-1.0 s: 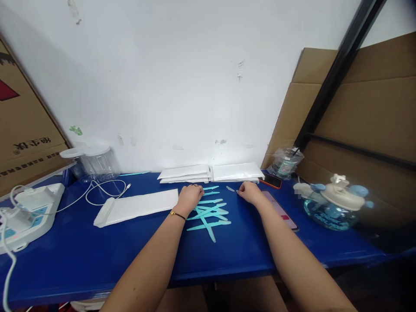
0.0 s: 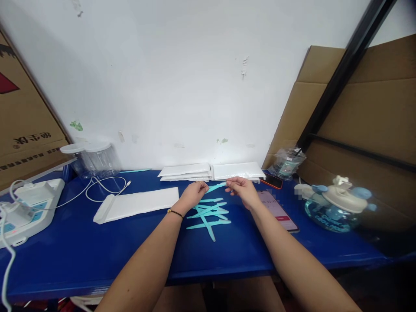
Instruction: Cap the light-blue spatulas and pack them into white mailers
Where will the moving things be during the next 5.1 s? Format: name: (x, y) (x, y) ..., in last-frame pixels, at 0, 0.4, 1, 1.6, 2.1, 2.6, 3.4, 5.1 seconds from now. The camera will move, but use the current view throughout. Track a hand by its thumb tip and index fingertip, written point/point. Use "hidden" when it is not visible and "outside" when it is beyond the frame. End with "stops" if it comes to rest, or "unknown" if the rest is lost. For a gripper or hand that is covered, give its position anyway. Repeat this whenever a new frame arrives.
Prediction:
white bubble mailer: (138, 204) (138, 204) (138, 204) (138, 204) (138, 204) (138, 204) (138, 204) (168, 194)
bunch of light-blue spatulas: (209, 214) (209, 214) (209, 214) (209, 214) (209, 214) (209, 209) (220, 213) (267, 209)
left hand: (209, 188)/(207, 193) (202, 189)/(204, 184) (200, 185)/(202, 185) (200, 184)/(202, 186) (204, 186)/(206, 188) (204, 223)/(209, 197) (226, 220)/(223, 214) (172, 165)/(170, 164)
right hand: (227, 183)/(227, 181) (232, 184)/(234, 187) (232, 183)/(233, 182) (232, 185)/(231, 185) (227, 191)/(225, 191) (213, 224)/(213, 194) (229, 216)/(224, 209) (250, 210)/(247, 207)

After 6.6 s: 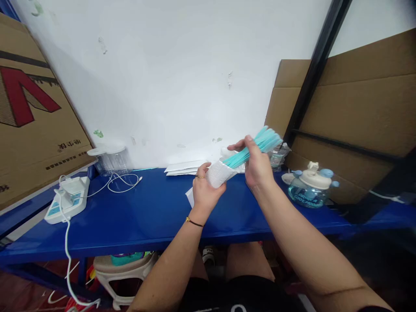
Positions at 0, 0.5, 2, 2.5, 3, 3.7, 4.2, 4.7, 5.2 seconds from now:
white bubble mailer: (214, 175) (204, 168) (228, 159) (233, 157) stops
white bubble mailer: (185, 166) (185, 166) (185, 166) (181, 159) (195, 160) (214, 175) (200, 165) (197, 163) (180, 178)
left hand: (223, 182)/(210, 164) (218, 178)/(201, 163) (185, 177)/(183, 173) (185, 179)/(180, 169) (206, 182)/(195, 156) (208, 183)/(213, 166) (216, 168)/(217, 167) (210, 164)/(212, 163) (186, 183)/(193, 173)
right hand: (248, 136)/(238, 145) (203, 152)/(205, 144) (246, 153)/(247, 155) (202, 163)/(199, 163) (206, 153)/(202, 149) (235, 176)/(226, 171) (231, 180)/(226, 178) unknown

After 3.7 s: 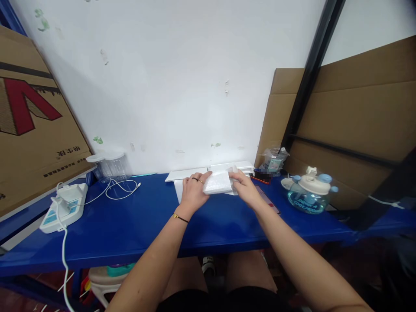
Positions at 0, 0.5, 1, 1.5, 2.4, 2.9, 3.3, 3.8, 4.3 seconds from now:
white bubble mailer: (211, 183) (198, 172) (194, 170) (178, 185) (148, 193) (149, 199) stops
left hand: (207, 190)/(211, 172) (214, 174)/(215, 173) (208, 171)/(210, 170) (185, 189)/(191, 180) (149, 205)/(163, 183) (205, 197)/(205, 194) (204, 192)/(203, 195) (197, 185)/(198, 188) (205, 193)/(203, 193)

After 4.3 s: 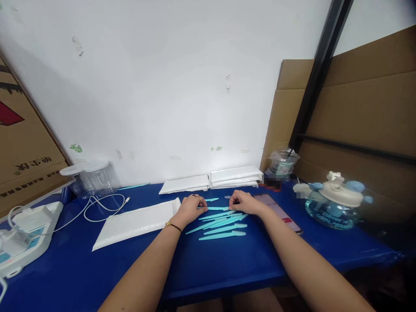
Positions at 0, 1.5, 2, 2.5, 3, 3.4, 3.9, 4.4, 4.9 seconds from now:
left hand: (208, 208)/(206, 208) (203, 204)/(202, 199) (201, 204)/(202, 207) (208, 221)/(205, 220) (207, 206)/(205, 207) (208, 205)/(206, 204) (203, 202)/(202, 205) (216, 208)/(215, 210) (204, 205)/(203, 200)
right hand: (230, 208)/(232, 208) (236, 216)/(238, 214) (232, 204)/(234, 205) (224, 215)/(226, 214) (227, 205)/(227, 206) (237, 219)/(239, 216) (233, 202)/(234, 200) (235, 218)/(236, 216) (237, 215)/(238, 212)

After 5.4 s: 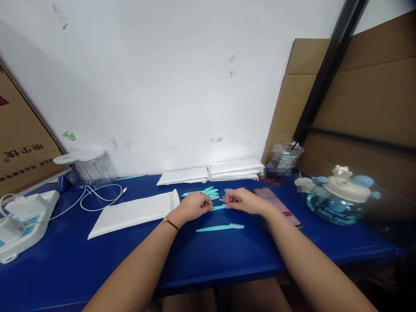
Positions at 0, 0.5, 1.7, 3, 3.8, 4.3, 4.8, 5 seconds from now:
left hand: (212, 207)/(210, 210) (217, 218)/(213, 213) (205, 189)/(204, 196) (210, 200)/(210, 204) (200, 199)/(199, 199) (204, 198)/(202, 197) (211, 213)/(207, 210) (205, 202)/(204, 198)
right hand: (228, 207)/(229, 207) (231, 197)/(233, 200) (235, 179)/(235, 184) (225, 194)/(226, 197) (232, 201)/(232, 202) (230, 192)/(230, 193) (226, 207)/(226, 207) (228, 203)/(225, 202)

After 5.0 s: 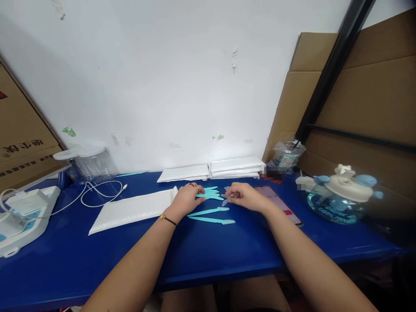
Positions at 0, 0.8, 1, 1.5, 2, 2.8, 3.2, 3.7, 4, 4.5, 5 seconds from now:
left hand: (206, 199)/(205, 196) (204, 196)/(203, 195) (208, 199)/(206, 199) (204, 200)/(201, 198) (203, 197)/(201, 198) (206, 199)/(204, 198) (200, 197)/(199, 199) (204, 196)/(202, 196) (209, 201)/(206, 201) (200, 194)/(200, 195) (200, 194)/(200, 197)
right hand: (229, 201)/(226, 199) (231, 196)/(231, 198) (228, 198)/(228, 201) (228, 197)/(228, 196) (229, 192)/(228, 195) (236, 192)/(232, 192) (235, 196)/(235, 199) (228, 196)/(229, 198) (228, 197)/(227, 200) (232, 194)/(231, 195) (230, 192)/(229, 194)

